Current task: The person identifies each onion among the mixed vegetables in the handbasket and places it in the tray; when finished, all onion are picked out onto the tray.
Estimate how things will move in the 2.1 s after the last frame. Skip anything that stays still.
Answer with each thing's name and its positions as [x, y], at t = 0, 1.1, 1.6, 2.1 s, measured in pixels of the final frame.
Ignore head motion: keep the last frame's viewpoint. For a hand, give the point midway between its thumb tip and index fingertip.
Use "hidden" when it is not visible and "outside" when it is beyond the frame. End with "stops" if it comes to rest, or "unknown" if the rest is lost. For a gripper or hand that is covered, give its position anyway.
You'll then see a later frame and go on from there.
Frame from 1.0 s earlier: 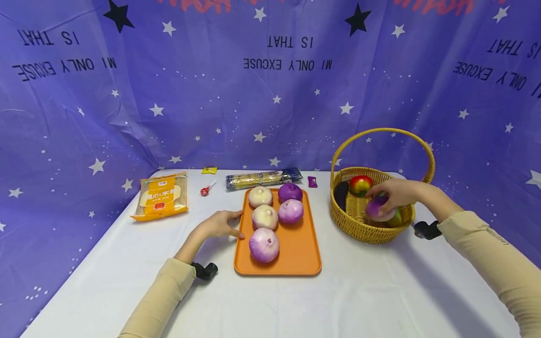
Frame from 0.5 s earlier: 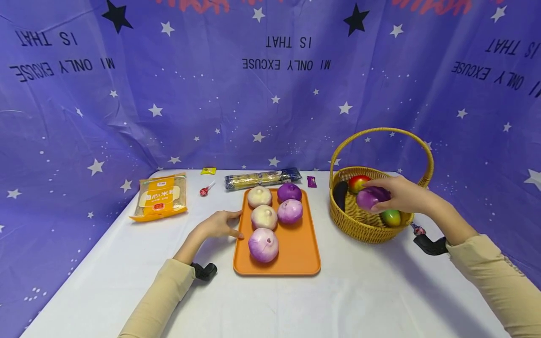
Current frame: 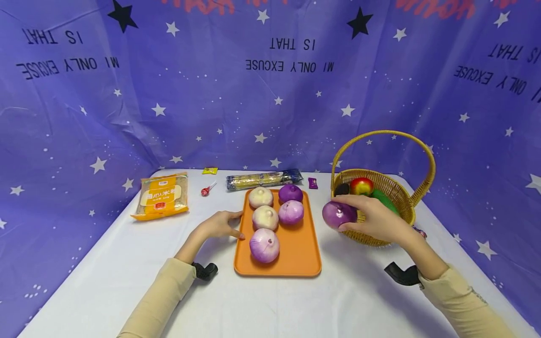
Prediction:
dark purple onion: [338, 215] [292, 240] stops
right hand: [336, 215] [294, 237] [295, 239] [306, 228]

